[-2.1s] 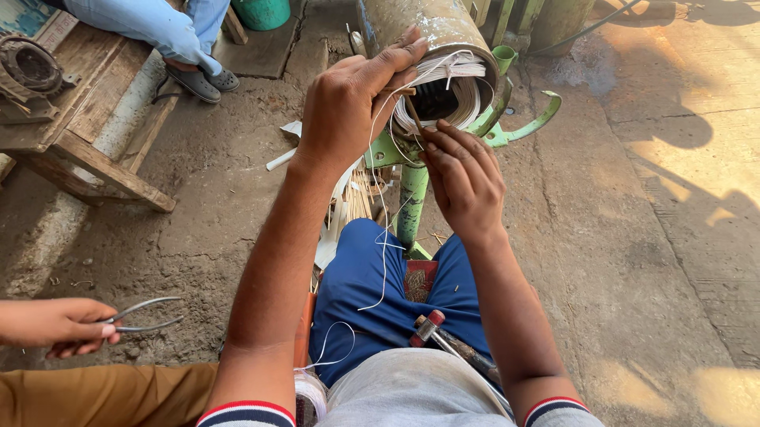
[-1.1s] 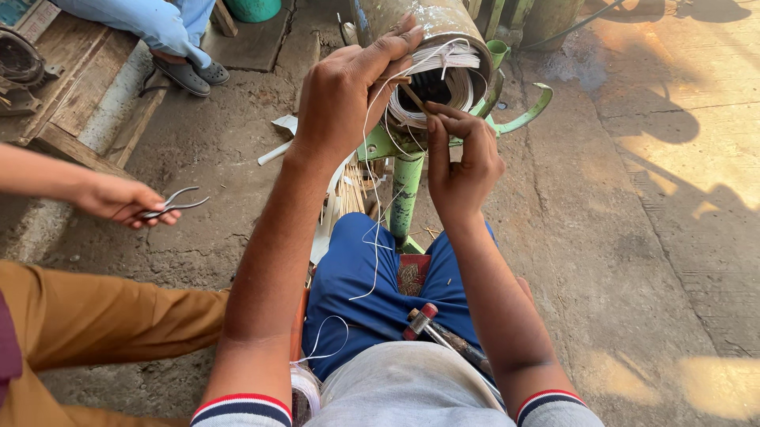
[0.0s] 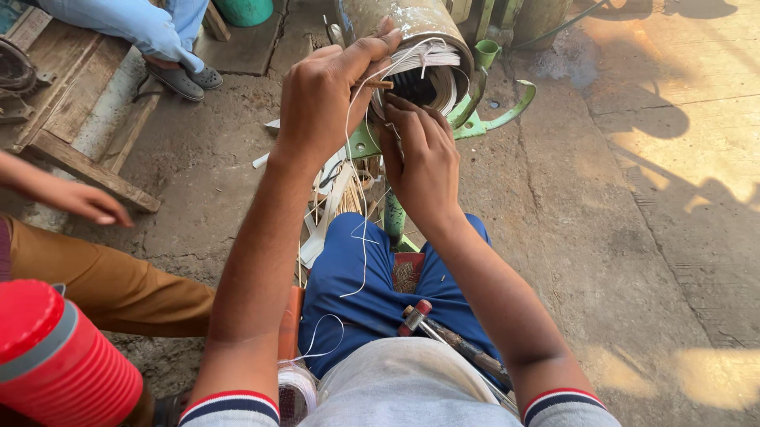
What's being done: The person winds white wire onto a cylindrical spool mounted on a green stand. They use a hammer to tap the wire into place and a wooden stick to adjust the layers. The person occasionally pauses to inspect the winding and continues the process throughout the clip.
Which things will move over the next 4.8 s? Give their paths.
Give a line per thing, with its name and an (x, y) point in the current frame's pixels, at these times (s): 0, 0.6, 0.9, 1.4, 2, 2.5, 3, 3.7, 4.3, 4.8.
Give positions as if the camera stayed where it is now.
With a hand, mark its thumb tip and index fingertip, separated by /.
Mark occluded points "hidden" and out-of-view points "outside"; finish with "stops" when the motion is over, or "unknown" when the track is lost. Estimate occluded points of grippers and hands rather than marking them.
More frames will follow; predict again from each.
metal cylinder wound with white wire: (408, 47) (417, 49) (402, 51) (403, 68) (403, 68) (403, 68) (399, 75) (394, 86) (381, 77) (379, 72)
red-tipped hammer: (425, 326) (425, 326) (425, 326) (423, 335) (425, 331) (427, 330) (428, 322) (439, 288) (425, 283) (411, 174)
thin wooden stick: (379, 83) (383, 82) (345, 98) (315, 176) (404, 271) (387, 291) stops
left hand: (386, 65)/(394, 34) (384, 65)/(395, 32) (357, 82)/(350, 48) (319, 188)/(325, 176) (394, 274)/(394, 270) (443, 203)/(459, 179) unknown
right hand: (385, 124)/(389, 112) (391, 116)/(394, 110) (413, 139)/(418, 115) (463, 362)/(470, 347) (470, 363)/(474, 340) (498, 378)/(471, 345) (479, 362)/(470, 342) (477, 324)/(481, 314) (458, 239)/(455, 234) (455, 204)/(455, 204)

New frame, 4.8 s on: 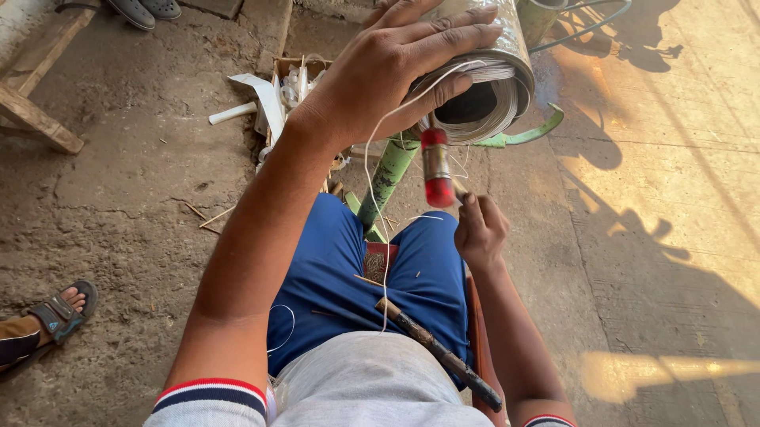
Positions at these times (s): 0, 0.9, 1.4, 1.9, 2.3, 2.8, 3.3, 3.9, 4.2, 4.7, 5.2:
metal cylinder wound with white wire: (473, 65) (470, 70) (472, 72) (484, 72) (478, 72) (490, 75) (469, 59) (461, 64) (471, 64) (469, 67) (464, 72)
red-tipped hammer: (444, 174) (478, 272) (438, 164) (457, 162) (567, 198) (499, 166) (529, 235) (599, 276) (604, 244) (502, 178) (513, 206)
green swivel stand: (481, 140) (481, 140) (481, 140) (481, 140) (481, 140) (481, 140) (481, 140) (440, 143) (476, 142) (425, 158) (425, 158)
left hand: (469, 80)/(494, 29) (467, 83)/(490, 35) (467, 82)/(489, 34) (462, 80)/(489, 33) (447, 75)/(482, 31) (467, 84)/(503, 29) outside (372, 49)/(355, 12) (462, 180)/(398, 107) (419, 82)/(400, 19) (411, 92)/(403, 35)
right hand: (468, 211)/(469, 212) (473, 212)/(469, 206) (460, 207)/(463, 189) (469, 217)/(479, 201) (525, 251)/(545, 223) (526, 235)/(526, 211) (526, 276)/(540, 259) (561, 314)/(594, 295) (556, 307)/(589, 281) (496, 266)/(511, 234) (488, 252)/(501, 230)

